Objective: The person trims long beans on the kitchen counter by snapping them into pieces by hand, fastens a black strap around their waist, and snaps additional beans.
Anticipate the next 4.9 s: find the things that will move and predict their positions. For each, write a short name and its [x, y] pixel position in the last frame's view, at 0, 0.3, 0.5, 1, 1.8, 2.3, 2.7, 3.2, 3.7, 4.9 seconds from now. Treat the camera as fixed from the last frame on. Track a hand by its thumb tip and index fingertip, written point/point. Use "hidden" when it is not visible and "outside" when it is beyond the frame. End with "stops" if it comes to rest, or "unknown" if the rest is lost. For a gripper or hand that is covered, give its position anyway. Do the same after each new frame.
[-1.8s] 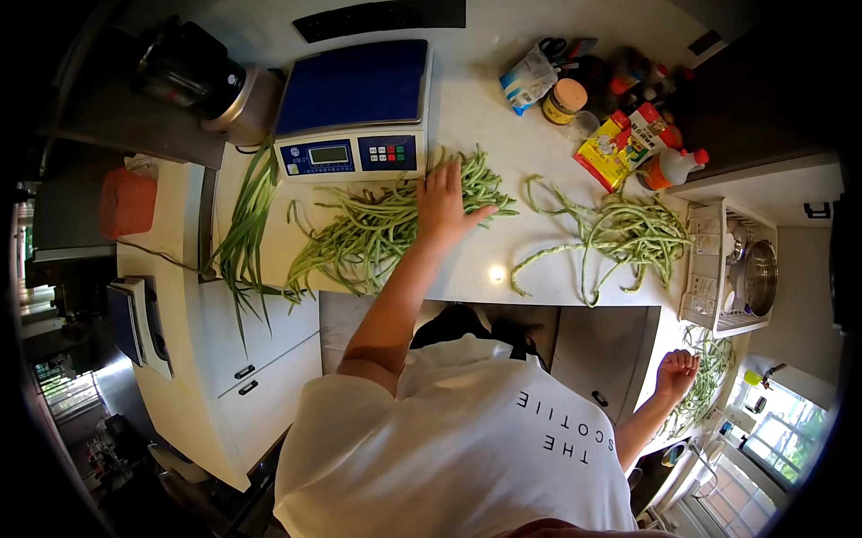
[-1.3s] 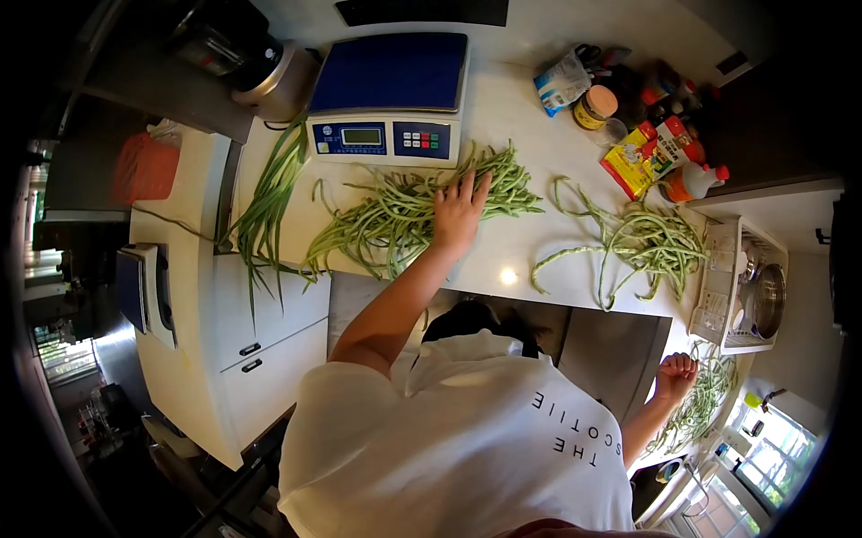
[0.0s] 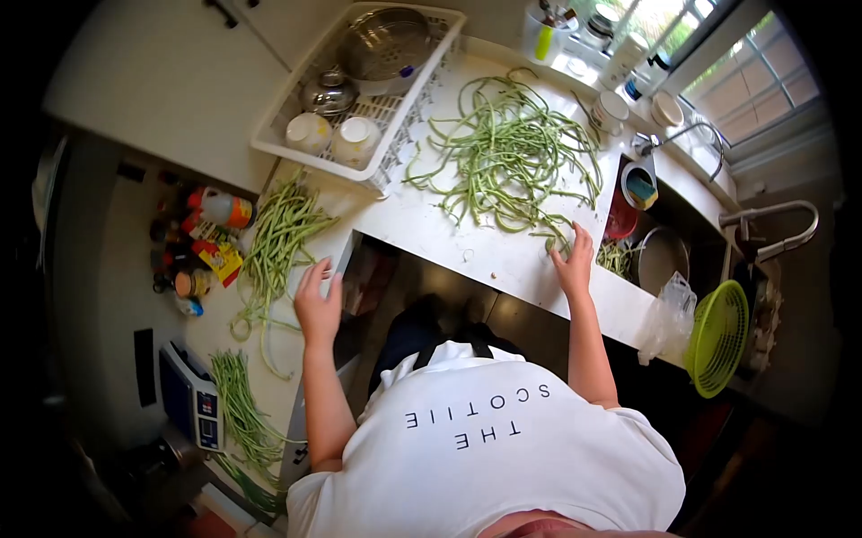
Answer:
tangled pile of long beans: [512, 151] [512, 151] [512, 151] [529, 155] [544, 156] stops
pale thick long bean: hidden hidden hidden hidden [491, 130] [534, 118] [506, 138] [529, 141] [526, 142] [534, 119]
left hand: [336, 276]/[329, 261] [436, 217]/[436, 201] [460, 193]/[461, 177] [502, 161]/[505, 122] [473, 156]/[463, 149] [523, 132]/[528, 136] [535, 156]/[536, 154] [543, 159]/[546, 156] [535, 153]/[541, 148] [557, 167]/[562, 153]
right hand: [557, 248]/[574, 224] [548, 242]/[555, 227] [559, 220]/[560, 212] [535, 233]/[551, 225] [569, 214]/[576, 202] [534, 160]/[524, 159] [558, 172]/[549, 171] [607, 205]/[603, 201] [554, 179]/[553, 178] [562, 165]/[544, 161]

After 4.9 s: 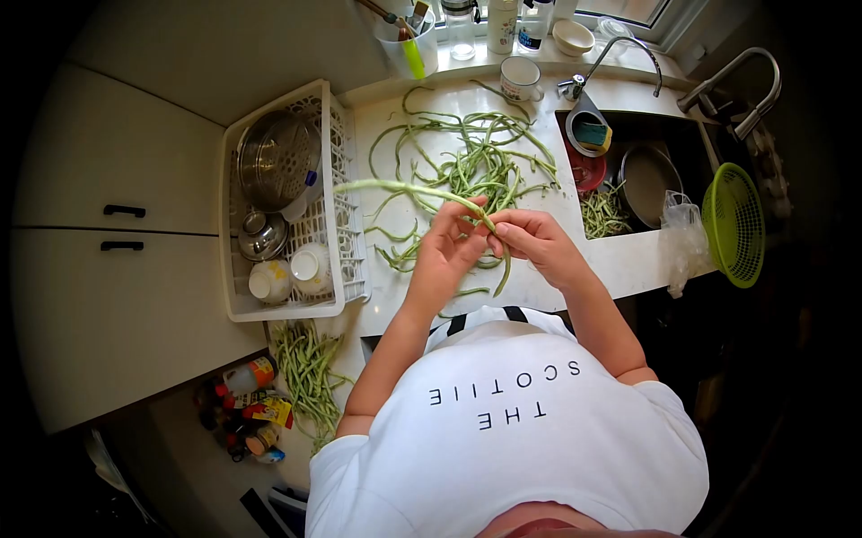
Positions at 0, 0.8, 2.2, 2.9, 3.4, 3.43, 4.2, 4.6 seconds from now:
pale thick long bean: [444, 196] [460, 222] [451, 230] [434, 216] [458, 197] [453, 195] [411, 162] [377, 183]
left hand: [494, 243]/[492, 214] [455, 221]/[469, 220] [470, 240]/[479, 236] [465, 241]/[469, 240] [459, 206]/[463, 200] [457, 203]/[460, 198] [398, 155]/[417, 144] [369, 185]/[379, 159]
right hand: [499, 228]/[479, 232] [504, 246]/[484, 243] [507, 220]/[489, 227] [582, 188]/[584, 197] [629, 197]/[630, 195] [630, 198]/[631, 197] [628, 200]/[633, 197] [621, 170]/[623, 183]

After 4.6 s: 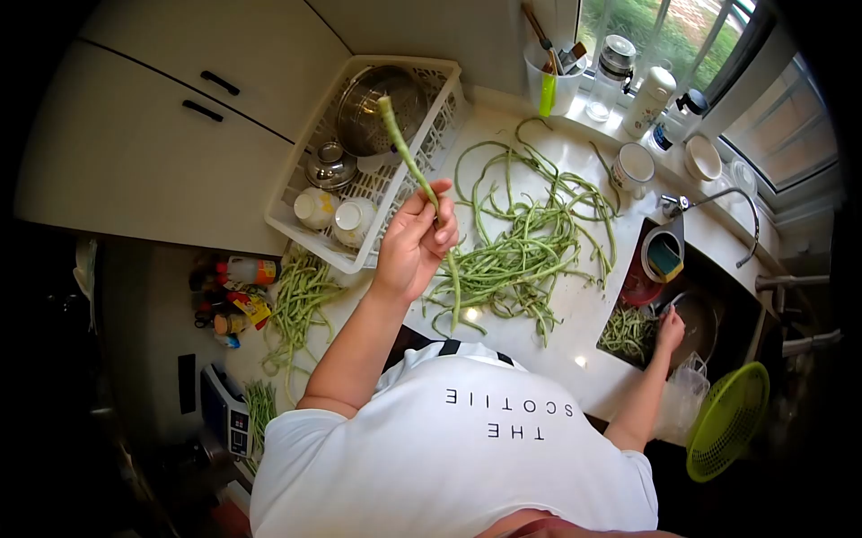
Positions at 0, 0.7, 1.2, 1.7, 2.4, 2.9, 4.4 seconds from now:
pale thick long bean: [434, 202] [358, 254] [357, 262] [397, 250] [379, 259] [332, 237] [304, 231]
long green bean: hidden [525, 241] [483, 222] [501, 249] [453, 260] [465, 247] [448, 250]
left hand: [426, 200]/[448, 182] [371, 235]/[391, 232] [368, 232]/[397, 236] [422, 231]/[458, 241] [407, 246]/[420, 234] [323, 201]/[338, 202] [284, 202]/[295, 191]
right hand: [669, 306]/[664, 317] [533, 264]/[534, 258] [485, 238]/[492, 234] [514, 252]/[504, 237] [507, 280]/[499, 271] [598, 288]/[592, 271] [601, 294]/[593, 291]

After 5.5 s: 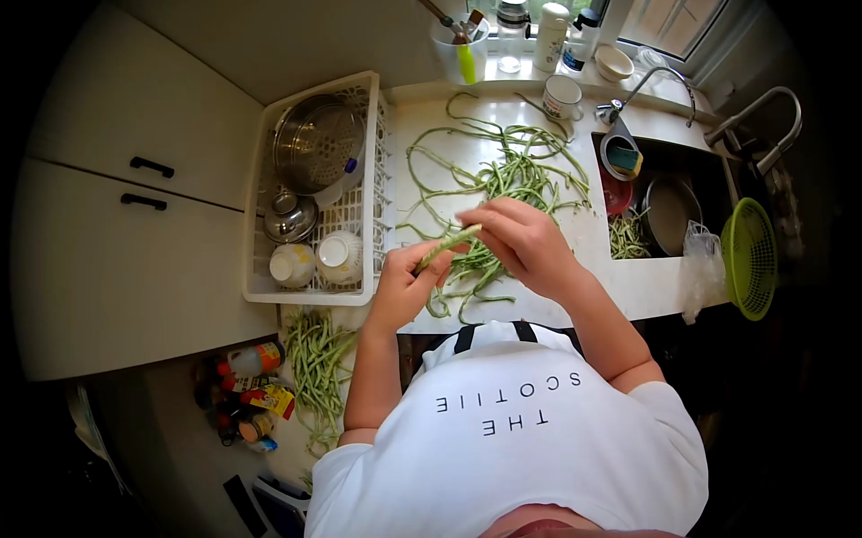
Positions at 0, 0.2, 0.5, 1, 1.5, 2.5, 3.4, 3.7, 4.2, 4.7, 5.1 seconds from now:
pale thick long bean: [434, 253] [449, 273] [485, 270] [427, 245] [373, 255] [308, 203] [401, 214] [444, 222] [487, 237] [451, 217] [360, 244]
long green bean: [451, 245] [469, 265] [505, 253] [433, 241] [376, 240] [310, 178] [395, 194] [451, 201] hidden hidden hidden
long green bean: hidden hidden hidden hidden [530, 202] [334, 176] [430, 195] [477, 211] [511, 222] [455, 214] [359, 235]
left hand: [450, 254]/[463, 251] [455, 277]/[462, 263] [493, 275]/[495, 277] [441, 237]/[454, 246] [381, 228]/[399, 227] [309, 171]/[316, 160] [423, 200]/[430, 196] [460, 223]/[458, 224] [498, 241]/[499, 245] [464, 212]/[475, 214] [318, 212]/[340, 202]
right hand: [482, 236]/[468, 216] [491, 265]/[485, 254] [531, 237]/[520, 236] [640, 211]/[645, 200] [538, 200]/[533, 194] [463, 236]/[451, 224] [508, 224]/[500, 193] [512, 208]/[505, 191] [537, 205]/[524, 212] [533, 233]/[534, 233] [617, 210]/[620, 197]

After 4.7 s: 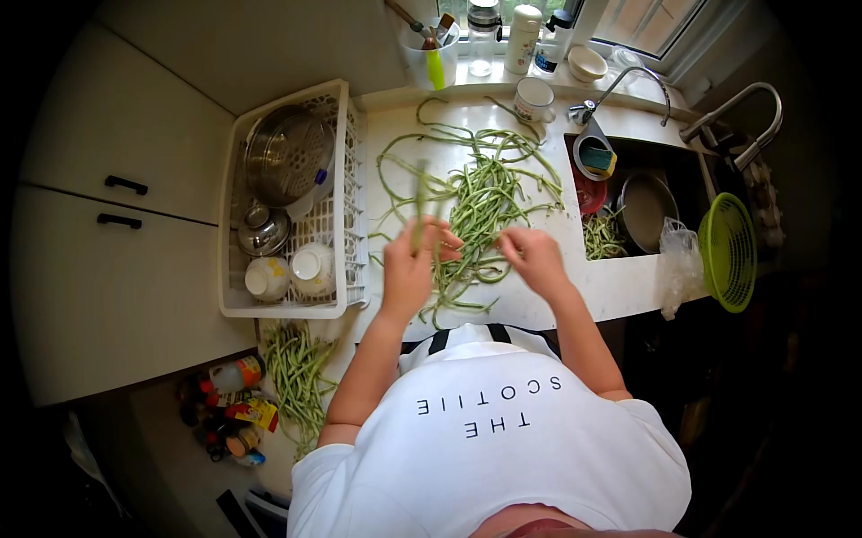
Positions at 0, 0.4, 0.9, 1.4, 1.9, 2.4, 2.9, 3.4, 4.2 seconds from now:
pale thick long bean: [419, 229] [329, 261] [349, 319] [349, 309] [398, 268] [354, 251] [349, 256] [355, 275] [418, 246]
long green bean: [423, 226] [328, 252] hidden hidden hidden hidden hidden hidden hidden
thin dark long bean: hidden [516, 117] [477, 138] [488, 120] [387, 223] [402, 220] [459, 213] [459, 228] [463, 240]
left hand: [432, 224]/[444, 225] [287, 230]/[308, 219] [338, 296]/[365, 301] [322, 285]/[349, 268] [390, 228]/[420, 210] [316, 217]/[328, 210] [328, 221]/[343, 214] [339, 235]/[352, 236] [440, 239]/[456, 232]
right hand: [504, 240]/[505, 240] [590, 212]/[593, 199] [517, 159]/[511, 154] [514, 133]/[510, 127] [431, 230]/[427, 220] [496, 230]/[480, 218] [541, 204]/[517, 192] [538, 194]/[529, 200] [460, 246]/[457, 240]

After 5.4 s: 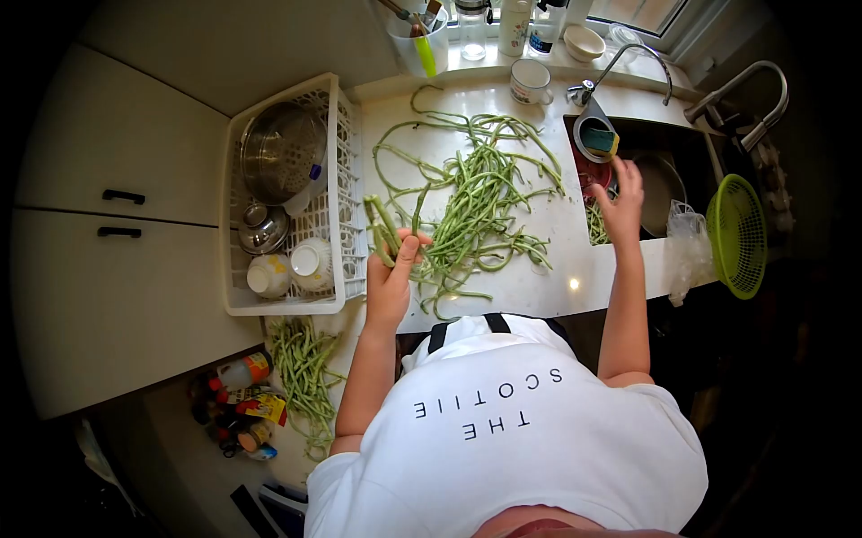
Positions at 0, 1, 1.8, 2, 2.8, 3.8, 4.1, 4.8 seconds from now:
tangled pile of long beans: [478, 202] [478, 202] [478, 202] [456, 209] [464, 198] stops
pale thick long bean: [388, 249] [303, 270] [291, 275] [294, 277] [306, 281] [321, 279] [342, 265] [370, 231]
thin dark long bean: [416, 222] [367, 230] [303, 266] [304, 270] [308, 267] [327, 269] [350, 243] hidden
slender green bean: hidden hidden hidden hidden hidden [471, 194] [448, 188] [417, 224]
left hand: [413, 237]/[426, 240] [290, 237]/[301, 224] [253, 251]/[264, 241] [262, 248]/[276, 238] [290, 245]/[299, 236] [311, 244]/[335, 237] [354, 235]/[376, 230] [412, 213]/[414, 214]
right hand: [590, 178]/[595, 157] [496, 236]/[491, 228] [501, 224]/[497, 215] [481, 224]/[463, 214] [527, 218]/[515, 193] [484, 204]/[485, 199] [482, 193]/[483, 183] [430, 239]/[427, 199]

